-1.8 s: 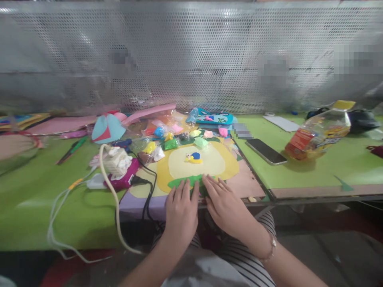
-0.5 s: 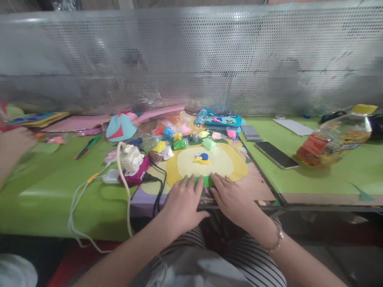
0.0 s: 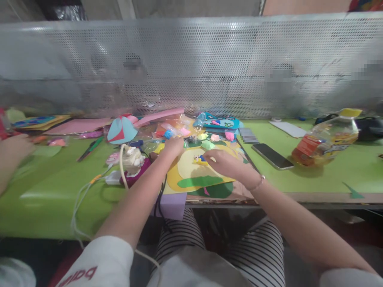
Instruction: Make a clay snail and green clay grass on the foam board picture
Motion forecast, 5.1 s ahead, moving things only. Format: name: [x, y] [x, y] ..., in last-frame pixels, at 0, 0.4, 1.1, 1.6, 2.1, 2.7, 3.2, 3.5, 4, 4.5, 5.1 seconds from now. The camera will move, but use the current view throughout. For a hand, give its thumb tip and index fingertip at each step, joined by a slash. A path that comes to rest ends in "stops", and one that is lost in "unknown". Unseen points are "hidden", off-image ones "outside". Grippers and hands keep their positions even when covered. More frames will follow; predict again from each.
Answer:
small plastic bag of green clay: [188, 144] [194, 142] [200, 145] [200, 148] [201, 150] [186, 142] [180, 147] stops
left hand: [184, 150]/[182, 144] [195, 147]/[195, 141] [205, 151]/[201, 146] [205, 153]/[200, 149] [207, 157]/[201, 152] [189, 146]/[183, 142] [196, 166]/[195, 152] [216, 201]/[214, 183] [216, 203]/[213, 180] [221, 205]/[213, 182] [223, 209]/[215, 183]
right hand: [207, 159]/[203, 161] [207, 143]/[200, 141] [207, 145]/[201, 143] [206, 145]/[202, 146] [207, 150]/[207, 152] [221, 152]/[216, 152] [219, 184]/[208, 180] [223, 189]/[213, 173] [212, 192]/[211, 177] [219, 191]/[219, 174] [218, 190]/[210, 175]

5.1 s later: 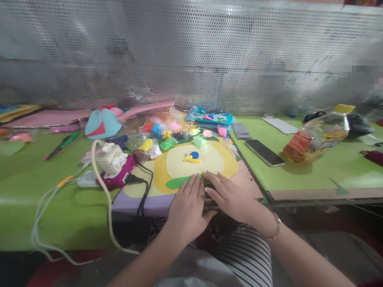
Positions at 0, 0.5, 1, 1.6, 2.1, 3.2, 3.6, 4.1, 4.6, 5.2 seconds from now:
right hand: [209, 191]/[201, 175] [213, 188]/[204, 174] [210, 186]/[202, 167] [214, 195]/[205, 177] [218, 192]/[214, 174] [206, 193]/[203, 175] [209, 191]/[208, 174] [206, 194]/[207, 172] [206, 196]/[208, 175] [214, 189]/[214, 164]

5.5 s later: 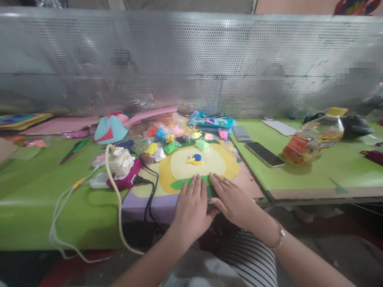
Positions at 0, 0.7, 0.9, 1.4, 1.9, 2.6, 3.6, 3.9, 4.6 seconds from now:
left hand: [216, 206]/[205, 181] [218, 207]/[205, 182] [217, 207]/[205, 181] [208, 205]/[206, 181] [211, 205]/[204, 181] [214, 204]/[209, 179] [217, 206]/[206, 180] [217, 207]/[205, 181] [199, 204]/[190, 180]
right hand: [211, 200]/[209, 177] [212, 191]/[215, 173] [213, 191]/[216, 172] [204, 204]/[204, 182] [210, 201]/[214, 181] [207, 197]/[205, 177] [214, 191]/[211, 173] [215, 189]/[212, 174] [212, 191]/[206, 171]

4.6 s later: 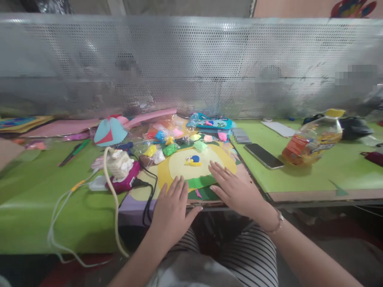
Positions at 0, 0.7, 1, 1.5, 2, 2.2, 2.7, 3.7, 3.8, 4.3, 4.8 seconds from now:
small plastic bag of green clay: [171, 149] [171, 149] [171, 149] [171, 149] [171, 149] [171, 149] [171, 149] [171, 149] [171, 149] [176, 145] [189, 143]
left hand: [199, 206]/[190, 181] [187, 211]/[184, 188] [187, 210]/[184, 188] [187, 210]/[184, 188] [187, 210]/[184, 188] [188, 208]/[184, 188] [188, 208]/[184, 188] [188, 210]/[184, 187] [189, 211]/[185, 187] [176, 150]/[172, 144] [188, 148]/[189, 142]
right hand: [211, 193]/[206, 173] [196, 204]/[190, 184] [203, 199]/[196, 191] [200, 199]/[193, 191] [200, 198]/[193, 191] [202, 196]/[194, 188] [201, 200]/[195, 188] [199, 204]/[193, 185] [199, 205]/[194, 185] [192, 182]/[193, 178] [201, 144]/[195, 143]

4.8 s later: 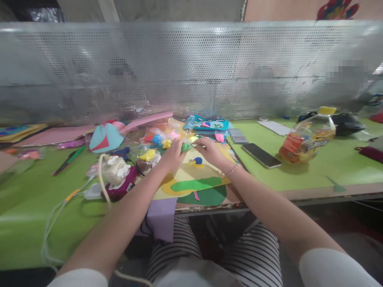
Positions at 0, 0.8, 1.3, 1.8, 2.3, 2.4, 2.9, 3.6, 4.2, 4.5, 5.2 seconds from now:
small plastic bag of green clay: [186, 147] [187, 155] [185, 153] [176, 151] [170, 152] stops
left hand: [185, 152]/[186, 146] [192, 159]/[187, 154] [191, 158]/[185, 152] [177, 158]/[174, 149] [184, 200]/[187, 190] [185, 201]/[188, 189] [192, 204]/[193, 191] [191, 205]/[188, 189] [199, 209]/[196, 192] [199, 207]/[197, 192] [203, 211]/[197, 191]
right hand: [198, 147]/[192, 146] [193, 153]/[190, 152] [199, 146]/[199, 148] [189, 178]/[182, 185] [198, 199]/[189, 200] [201, 198]/[190, 198] [206, 194]/[195, 188] [205, 194]/[195, 188] [205, 194]/[195, 189] [206, 195]/[195, 190] [210, 195]/[196, 186]

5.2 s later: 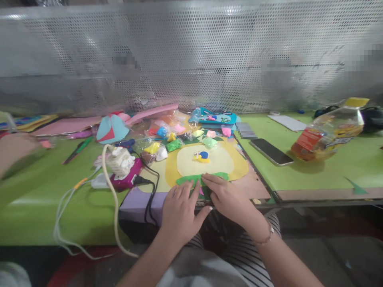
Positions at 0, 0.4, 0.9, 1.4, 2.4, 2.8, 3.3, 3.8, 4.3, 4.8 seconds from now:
left hand: [206, 205]/[200, 185] [207, 203]/[199, 181] [207, 204]/[201, 185] [206, 202]/[201, 180] [205, 204]/[197, 185] [203, 206]/[194, 186] [201, 201]/[196, 181] [202, 204]/[192, 184] [200, 206]/[189, 185] [201, 211]/[190, 188]

